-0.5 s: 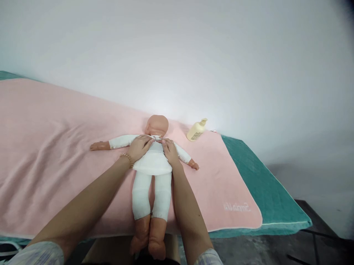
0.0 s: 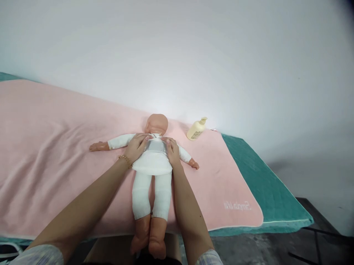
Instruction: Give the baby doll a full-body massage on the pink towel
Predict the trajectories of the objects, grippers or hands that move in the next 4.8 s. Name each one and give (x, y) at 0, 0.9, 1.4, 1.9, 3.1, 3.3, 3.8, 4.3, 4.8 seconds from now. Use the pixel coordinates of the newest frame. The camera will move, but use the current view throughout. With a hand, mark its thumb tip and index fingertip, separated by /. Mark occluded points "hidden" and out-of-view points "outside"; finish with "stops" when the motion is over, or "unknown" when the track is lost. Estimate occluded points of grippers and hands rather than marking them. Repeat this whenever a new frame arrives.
left hand: (148, 137)/(153, 139) (148, 164)/(153, 170) (153, 164)/(155, 171) (149, 159)/(153, 166) (150, 157)/(154, 159) (151, 156)/(155, 158) (147, 139)/(153, 144) (155, 138)/(157, 144) (152, 137)/(155, 141)
right hand: (168, 140)/(160, 139) (167, 166)/(157, 169) (162, 162)/(154, 170) (165, 161)/(157, 163) (165, 160)/(158, 158) (166, 158)/(158, 157) (171, 145)/(163, 147) (162, 137)/(156, 145) (163, 139)/(157, 141)

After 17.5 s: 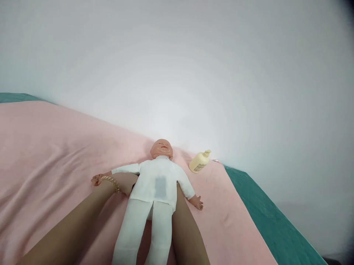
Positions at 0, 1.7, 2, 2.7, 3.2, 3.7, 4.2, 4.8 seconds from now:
left hand: (127, 196)/(132, 195) (139, 169)/(142, 167) (158, 139)/(154, 141) (165, 144)/(162, 147) (163, 145)/(160, 146) (162, 145)/(161, 146) (166, 147)/(160, 145) (162, 145)/(160, 145)
right hand: (153, 142)/(156, 144) (189, 175)/(186, 172) (176, 143)/(175, 143) (166, 146)/(167, 147) (168, 149)/(169, 148) (170, 149)/(169, 148) unknown

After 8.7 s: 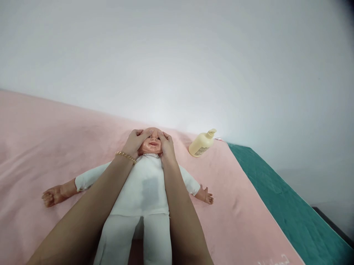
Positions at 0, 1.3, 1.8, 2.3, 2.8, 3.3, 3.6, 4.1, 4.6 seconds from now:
left hand: (154, 131)/(148, 131) (156, 131)/(149, 131) (152, 128)/(148, 130) (145, 129)/(147, 129) (153, 131)/(148, 128) (151, 129)/(148, 128) (149, 129)/(149, 127) (147, 132)/(148, 126) (146, 130)/(143, 132)

